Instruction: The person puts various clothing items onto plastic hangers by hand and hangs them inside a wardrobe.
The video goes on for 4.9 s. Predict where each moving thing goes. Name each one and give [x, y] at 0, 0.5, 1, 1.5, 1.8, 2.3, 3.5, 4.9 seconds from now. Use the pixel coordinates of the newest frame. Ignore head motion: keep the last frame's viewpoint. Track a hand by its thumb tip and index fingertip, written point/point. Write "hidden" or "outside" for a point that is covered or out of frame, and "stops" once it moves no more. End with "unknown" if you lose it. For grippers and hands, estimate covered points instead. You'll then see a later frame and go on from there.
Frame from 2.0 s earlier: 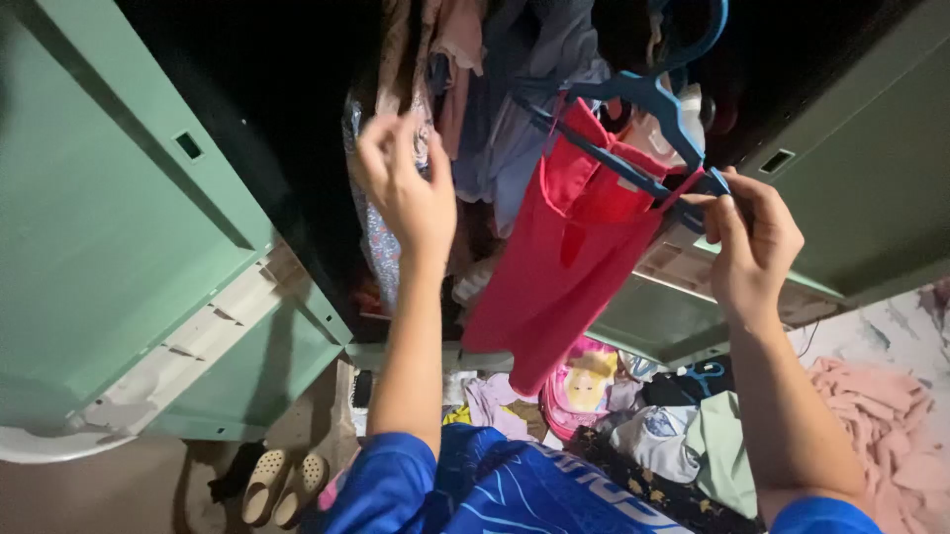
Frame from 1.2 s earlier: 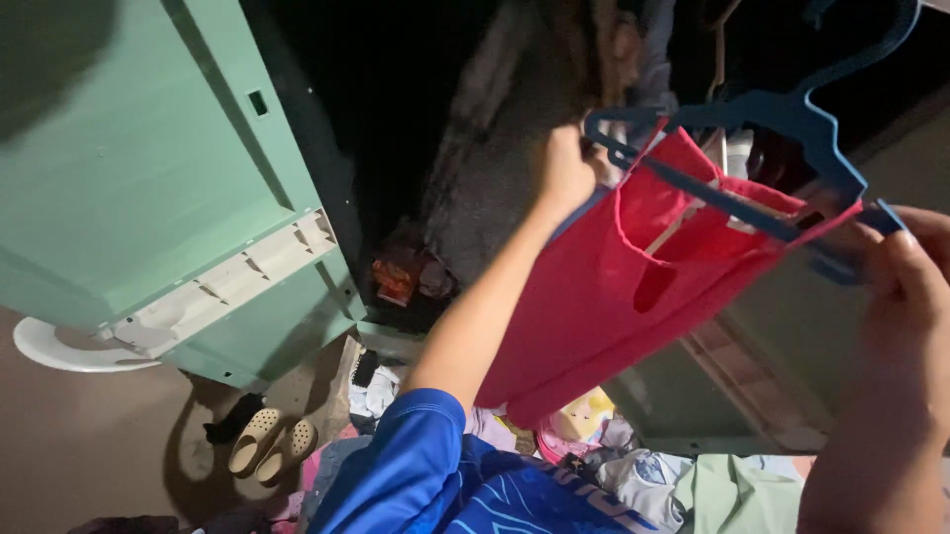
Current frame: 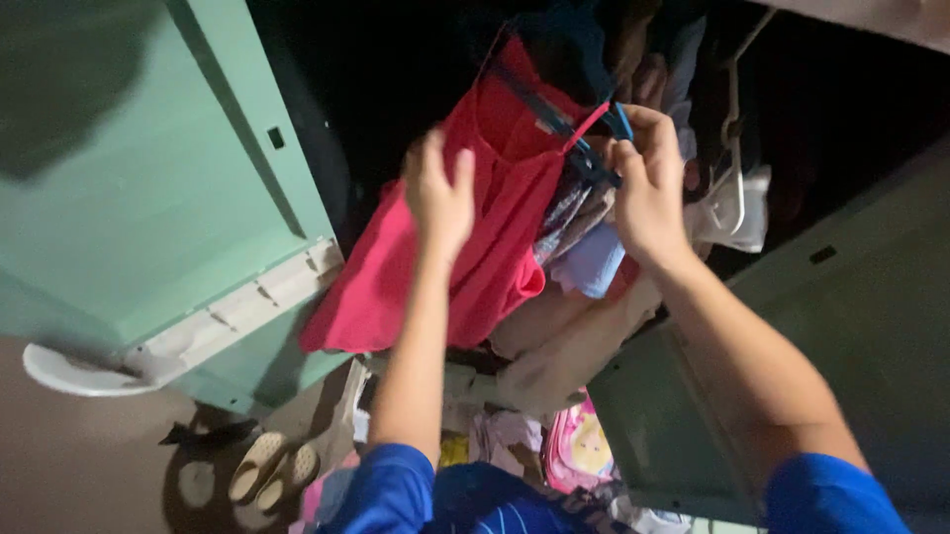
red camisole top: [468, 237] [464, 190] [482, 253] stops
blue plastic hanger: [572, 67] [541, 7] hidden hidden hidden hidden hidden hidden
white sleeveless top: hidden hidden hidden hidden hidden hidden [762, 398] [654, 382]
blue plastic hanger: hidden hidden hidden hidden hidden hidden [765, 420] [659, 404]
green wardrobe door: [831, 341] [831, 341] [831, 341] [910, 272] outside [818, 256] [793, 313] [793, 313]
left hand: [464, 155]/[435, 131] [498, 127]/[517, 100] [552, 183]/[493, 147] [718, 366]/[745, 313] [723, 389]/[764, 354] [729, 355]/[753, 314] [727, 329]/[740, 287] [639, 386]/[644, 367]
right hand: [620, 142]/[618, 116] [516, 107]/[545, 43] [571, 172]/[583, 102] [753, 333]/[825, 313] [777, 363]/[872, 352] [755, 485]/[832, 480] outside [616, 420]/[624, 424]

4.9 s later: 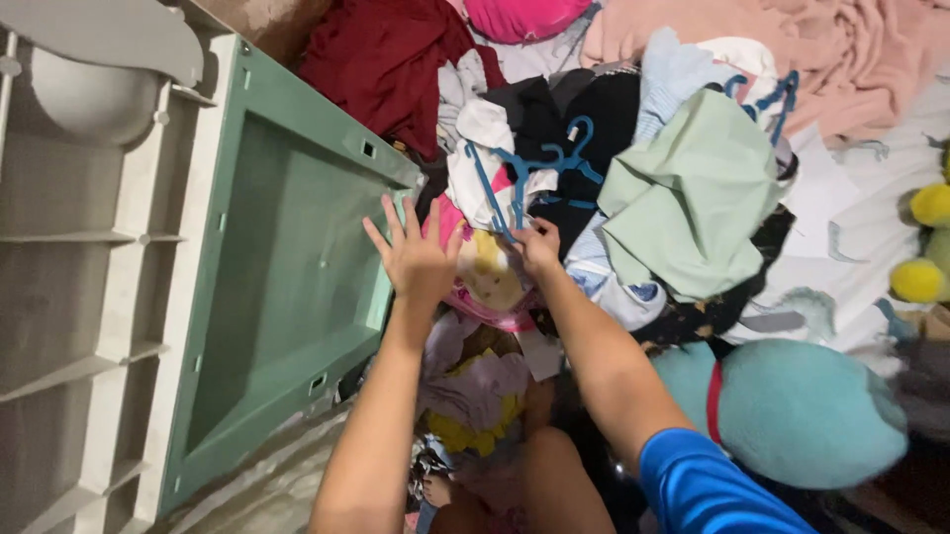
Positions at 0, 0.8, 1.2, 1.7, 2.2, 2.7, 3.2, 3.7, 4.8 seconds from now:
white sleeveless top: [482, 163] outside hidden hidden outside outside outside hidden [168, 231]
right hand: [515, 229]/[526, 217] [894, 313]/[913, 274] outside outside outside outside outside unknown

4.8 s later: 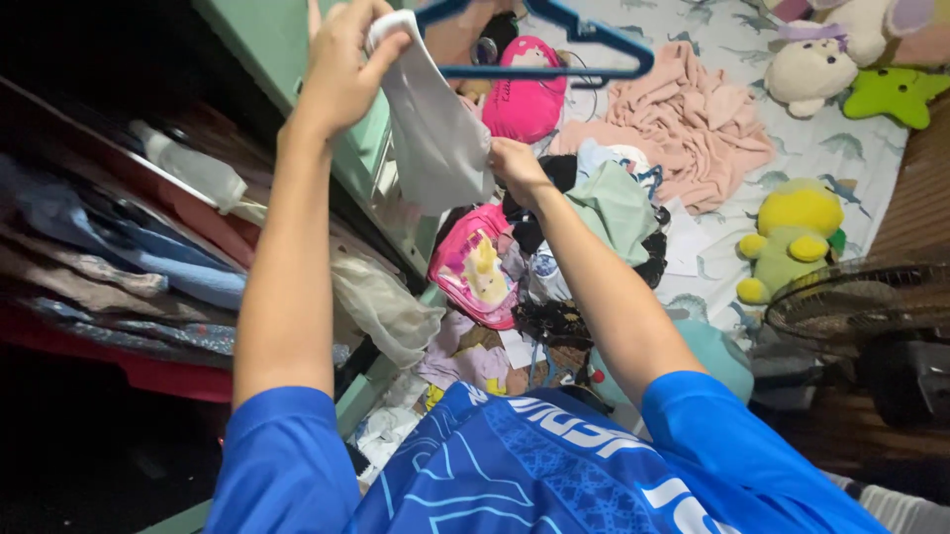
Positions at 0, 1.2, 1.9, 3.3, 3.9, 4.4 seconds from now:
white sleeveless top: [435, 133] [521, 82] [470, 144] [478, 151] [499, 163] [479, 179]
blue plastic hanger: [534, 22] [500, 17] [487, 5] [506, 29] [505, 42] [490, 57]
left hand: [404, 41]/[390, 30] [404, 56]/[393, 42] [400, 53]/[390, 41] [409, 81]/[398, 38] [403, 78]/[405, 56] [384, 121]/[359, 70]
right hand: [489, 146]/[478, 147] [649, 14]/outside [582, 45]/[561, 7] [598, 88]/[616, 72] [599, 98]/[630, 92] [582, 110]/[576, 96]

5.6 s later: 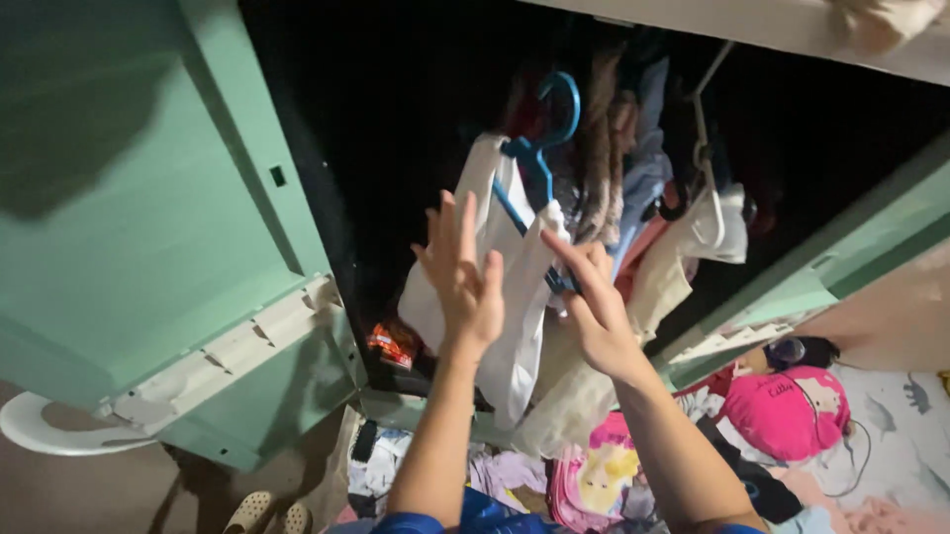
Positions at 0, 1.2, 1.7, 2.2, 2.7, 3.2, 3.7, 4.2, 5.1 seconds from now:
white sleeveless top: [497, 289] [468, 142] [476, 188] stops
blue plastic hanger: [534, 166] [511, 39] hidden hidden hidden hidden hidden hidden hidden
mint green camisole top: outside outside outside outside outside outside outside outside [772, 523]
left hand: [499, 251]/[468, 198] [478, 221]/[453, 184] [617, 375]/[622, 310] [669, 465]/[703, 410] outside/[660, 502] outside/[657, 509] [636, 533]/[640, 516] [641, 525]/[629, 513] [646, 499]/[646, 506]
right hand: [570, 304]/[548, 238] [491, 158]/[488, 96] [657, 375]/[654, 341] outside outside outside outside outside outside

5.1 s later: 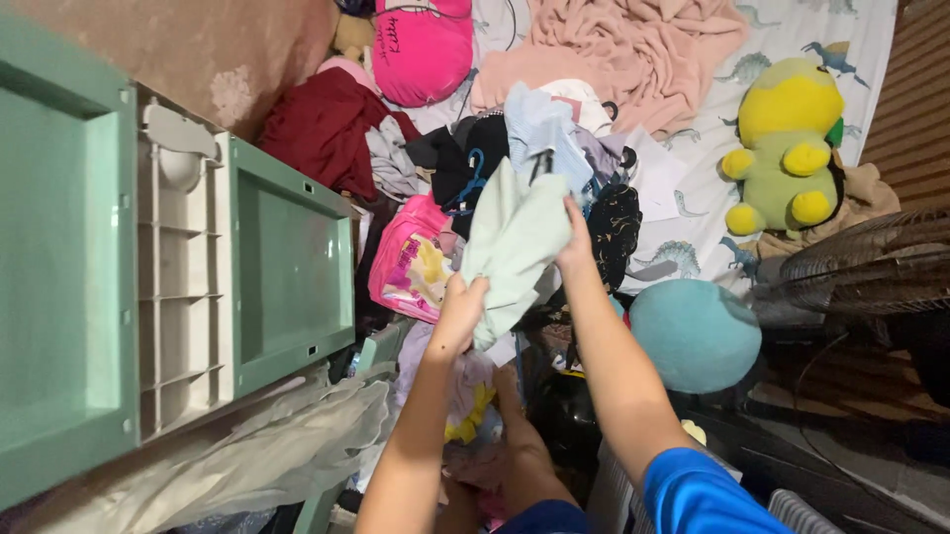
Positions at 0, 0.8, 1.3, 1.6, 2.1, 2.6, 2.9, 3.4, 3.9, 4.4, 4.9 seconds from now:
mint green camisole top: [515, 245] [491, 301] [498, 324] [504, 293] [501, 214] [464, 272] [428, 449] outside outside outside outside
blue plastic hanger: hidden [642, 56] [667, 165] [636, 183] [641, 137] [583, 56] [459, 109] [278, 302] [197, 454] [234, 520] [327, 458]
left hand: [486, 281]/[495, 275] [454, 278]/[451, 266] [447, 283]/[450, 280] [453, 273]/[461, 272] [425, 227]/[441, 221] [429, 322]/[435, 324] [382, 281]/[383, 260] [360, 351]/[345, 318] outside outside outside
right hand: [566, 200]/[551, 193] [604, 162]/[609, 107] [614, 189]/[605, 173] [599, 222]/[607, 198] [608, 197]/[613, 166] [598, 141]/[581, 131] [538, 181]/[516, 184] [447, 341]/[402, 302] [374, 422]/[322, 408] [344, 488]/[295, 448] [468, 476]/[404, 440]

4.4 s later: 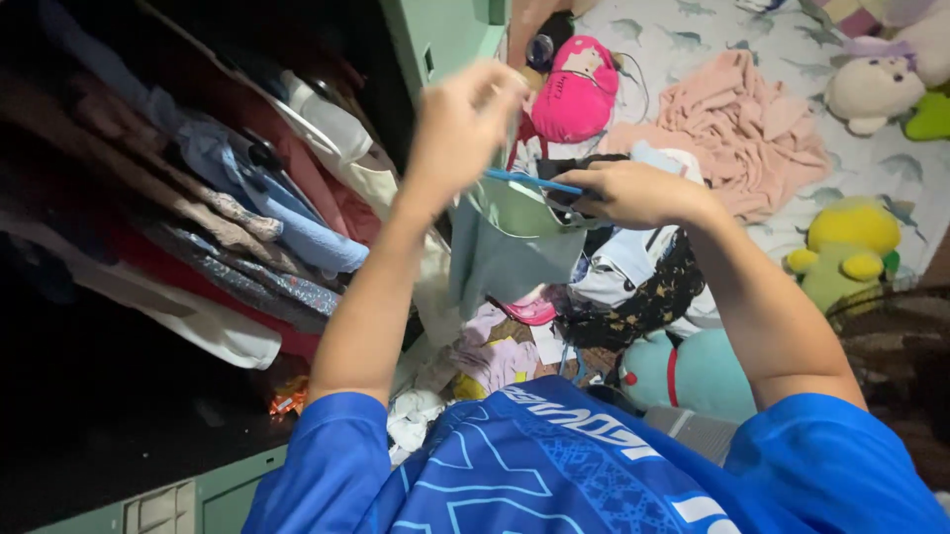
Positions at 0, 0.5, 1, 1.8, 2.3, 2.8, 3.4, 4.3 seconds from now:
mint green camisole top: [515, 245] [563, 243] [557, 252] [591, 246] [583, 220] [591, 265] [564, 198] [532, 270]
blue plastic hanger: [534, 181] [639, 121] [643, 155] [607, 87] [590, 81] [577, 87] [520, 25] [584, 143]
left hand: [510, 79]/[514, 81] [552, 113]/[552, 111] [538, 109]/[545, 105] [545, 141]/[530, 139] [527, 134]/[522, 131] [526, 137]/[519, 123] [481, 98]/[481, 80] [512, 171]/[514, 154]
right hand: [576, 206]/[554, 181] [664, 200]/[639, 169] [677, 216]/[654, 203] [704, 138]/[762, 68] [715, 122]/[695, 125] [693, 138]/[673, 134] [816, 111]/[820, 77] [652, 140]/[658, 142]

